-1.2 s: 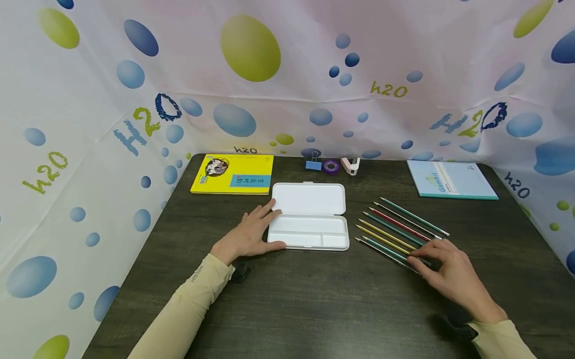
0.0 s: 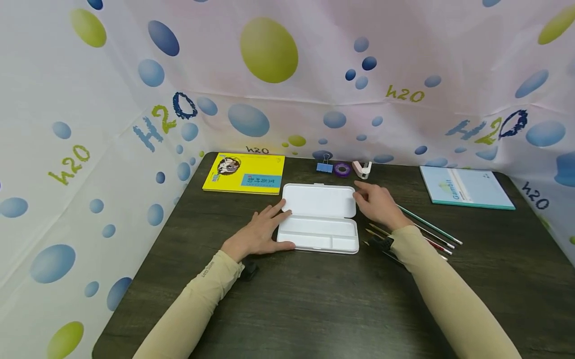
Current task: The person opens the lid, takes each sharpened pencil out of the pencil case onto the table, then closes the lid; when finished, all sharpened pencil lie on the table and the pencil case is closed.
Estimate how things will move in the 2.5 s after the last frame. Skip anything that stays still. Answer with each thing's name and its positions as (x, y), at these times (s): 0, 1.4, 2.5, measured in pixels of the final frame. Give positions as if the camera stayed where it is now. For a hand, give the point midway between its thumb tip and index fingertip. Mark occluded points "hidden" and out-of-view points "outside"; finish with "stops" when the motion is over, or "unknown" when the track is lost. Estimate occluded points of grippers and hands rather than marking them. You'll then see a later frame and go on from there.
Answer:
white plastic pencil case: (318, 218) (319, 225) (318, 231)
right hand: (354, 187) (357, 204) (346, 234)

